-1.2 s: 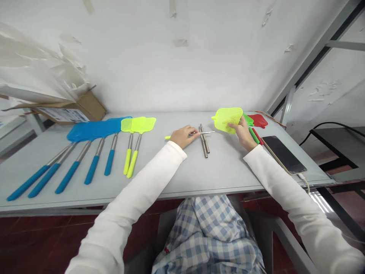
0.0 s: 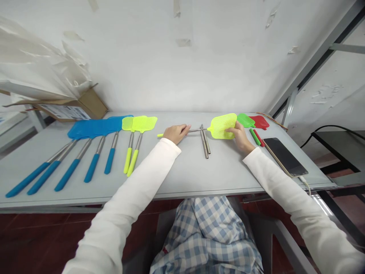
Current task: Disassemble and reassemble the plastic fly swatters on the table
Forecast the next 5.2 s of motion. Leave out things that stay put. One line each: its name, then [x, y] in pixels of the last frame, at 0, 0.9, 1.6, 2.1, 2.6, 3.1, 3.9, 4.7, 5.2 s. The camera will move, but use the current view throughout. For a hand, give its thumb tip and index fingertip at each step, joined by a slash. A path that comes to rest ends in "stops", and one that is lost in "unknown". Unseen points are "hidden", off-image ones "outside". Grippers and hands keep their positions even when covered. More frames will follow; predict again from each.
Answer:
yellow mesh swatter head: [223, 126] [223, 127] [224, 127] [224, 126] [223, 127] [224, 127] [224, 126] [162, 109] [154, 123]
metal rod with yellow grip: [181, 132] [181, 133] [181, 132] [181, 131] [181, 131] [181, 132] [180, 133] [158, 147] [153, 152]
left hand: [190, 126]/[185, 136] [190, 127]/[186, 136] [193, 131]/[188, 133] [192, 129]/[189, 134] [194, 130]/[190, 133] [195, 130]/[191, 133] [197, 131]/[192, 135] [163, 136]/[157, 136] [155, 142]/[154, 138]
right hand: [226, 128]/[226, 124] [225, 128]/[225, 123] [226, 128]/[225, 125] [227, 127]/[226, 125] [226, 126]/[225, 124] [222, 128]/[223, 123] [224, 126]/[225, 122] [222, 131]/[218, 130] [210, 142]/[204, 139]

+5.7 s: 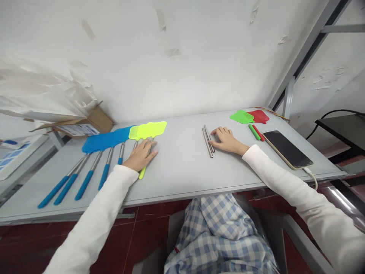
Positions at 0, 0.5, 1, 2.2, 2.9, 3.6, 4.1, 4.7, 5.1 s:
telescopic metal rod: [209, 139] [215, 134] [206, 126] [196, 129] [194, 128] [197, 128] [190, 126] [177, 118] [205, 128]
green handle grip: [254, 132] [254, 132] [254, 132] [231, 130] [218, 129] [216, 132] [209, 124] [189, 132] [178, 136]
green mesh swatter head: [242, 117] [242, 117] [242, 117] [242, 117] [242, 117] [242, 117] [240, 117] [227, 126] [224, 133]
left hand: [156, 151]/[156, 144] [158, 159]/[163, 154] [210, 129]/[209, 128] [193, 127]/[195, 127] [187, 126]/[190, 127] [207, 130]/[206, 128] [198, 124]/[198, 124] [183, 119]/[182, 118] [200, 130]/[201, 127]
right hand: [210, 142]/[211, 136] [216, 140]/[214, 132] [212, 133]/[213, 125] [228, 132]/[233, 129] [219, 129]/[217, 129] [215, 132]/[215, 132] [232, 123]/[236, 116] [221, 134]/[229, 124] [227, 128]/[228, 122]

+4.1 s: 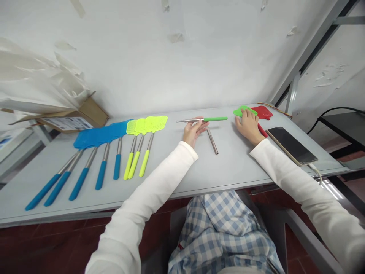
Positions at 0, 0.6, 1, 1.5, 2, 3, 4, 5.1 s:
telescopic metal rod: [194, 120] [181, 112] [208, 123] [210, 126] [208, 125] [206, 122] [206, 125] [203, 129]
green handle grip: [216, 119] [193, 127] [181, 131] [181, 131] [181, 131] [178, 134] [177, 131] [172, 135]
green mesh swatter head: [244, 112] [230, 121] [227, 128] [230, 127] [232, 121] [236, 109] [236, 115] [234, 121]
left hand: [202, 119]/[202, 119] [187, 112]/[186, 112] [203, 125]/[204, 122] [205, 127]/[206, 125] [206, 128]/[205, 125] [202, 126]/[202, 124] [204, 128]/[203, 124] [203, 130]/[203, 126]
right hand: [236, 118]/[239, 112] [224, 129]/[232, 120] [230, 124]/[232, 118] [224, 126]/[237, 113] unknown

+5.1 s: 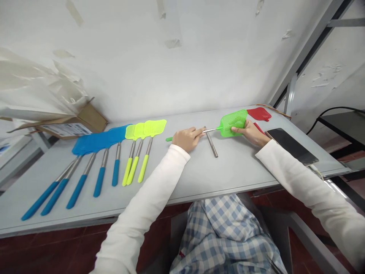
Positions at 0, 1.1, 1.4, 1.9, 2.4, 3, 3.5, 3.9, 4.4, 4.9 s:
telescopic metal rod: [202, 132] [169, 142] [160, 144] [165, 142] [156, 143] [150, 143] stops
telescopic metal rod: [211, 142] [211, 142] [211, 142] [211, 142] [211, 142] [211, 142] [210, 134] [197, 125] [199, 124] [205, 125]
green handle grip: [172, 139] [162, 164] [160, 170] [157, 162] [155, 154] [148, 161] stops
green mesh swatter head: [233, 123] [174, 119] [159, 118] [165, 124] [156, 124] [151, 124] stops
red handle grip: [259, 129] [259, 129] [258, 128] [256, 127] [243, 125] [235, 128] [231, 128] [226, 133] [226, 132] [226, 129]
right hand: [231, 129]/[230, 125] [240, 124]/[240, 120] [244, 126]/[246, 124] [238, 128]/[230, 125] [243, 127]/[240, 123] [233, 129]/[233, 127] [228, 129]/[227, 129] [223, 134]/[223, 134] [223, 133]/[223, 133] [224, 130]/[222, 130]

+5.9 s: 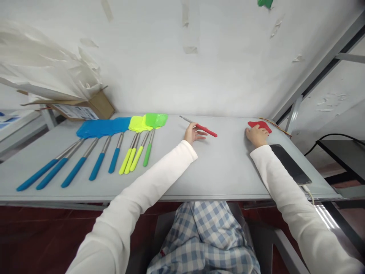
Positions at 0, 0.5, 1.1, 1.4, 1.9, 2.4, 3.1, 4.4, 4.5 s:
telescopic metal rod: [192, 123] [181, 114] [211, 133] [207, 129] [206, 129] stops
red handle grip: [207, 131] [190, 133] [179, 136] [176, 136] [175, 136] [175, 136] [174, 136] [174, 137] hidden
red mesh swatter head: [260, 126] [234, 121] [224, 122] [228, 121] [229, 119] stops
left hand: [197, 122]/[198, 127] [187, 113]/[188, 119] [207, 136]/[205, 135] [203, 133]/[201, 133] [201, 132]/[200, 131] stops
right hand: [248, 129]/[256, 128] [235, 126]/[235, 125] [231, 124]/[230, 127] [229, 127]/[229, 125] [229, 127]/[230, 125] [227, 127]/[228, 126] stops

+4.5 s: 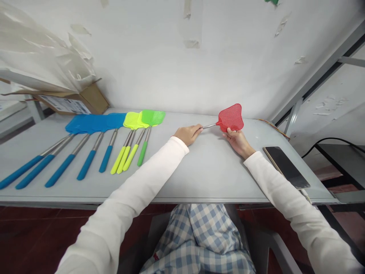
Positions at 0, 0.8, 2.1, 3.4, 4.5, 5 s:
yellow mesh swatter head: [145, 120] [145, 120] [145, 120] [145, 120] [122, 118] [120, 118]
telescopic metal rod: [148, 136] [148, 136] [148, 136] hidden [125, 132] [123, 135]
telescopic metal rod: [204, 127] [204, 128] [202, 130] [162, 138] [135, 137] [134, 136]
green mesh swatter head: [153, 117] [153, 117] [153, 117] [153, 117] [126, 115] [126, 116]
red handle grip: hidden hidden [172, 132] [161, 156] [128, 154] [128, 153]
red mesh swatter head: [230, 118] [233, 117] [231, 128] [165, 119] [140, 117] [141, 118]
yellow fly swatter: [131, 142] [131, 142] [131, 142] [131, 142] [112, 134] [108, 141]
yellow fly swatter: [126, 142] [126, 142] [126, 142] [126, 142] [106, 135] [104, 141]
blue fly swatter: [112, 142] [112, 142] [112, 142] [112, 142] [98, 141] [100, 142]
left hand: [201, 130]/[202, 130] [203, 130]/[205, 127] [202, 130]/[200, 131] [167, 139]/[165, 130] [137, 140]/[134, 130] [187, 153]/[187, 143]
right hand: [226, 129]/[228, 128] [226, 128]/[227, 130] [234, 124]/[232, 123] [231, 130]/[230, 128] [228, 133]/[227, 131] [227, 135]/[224, 132]

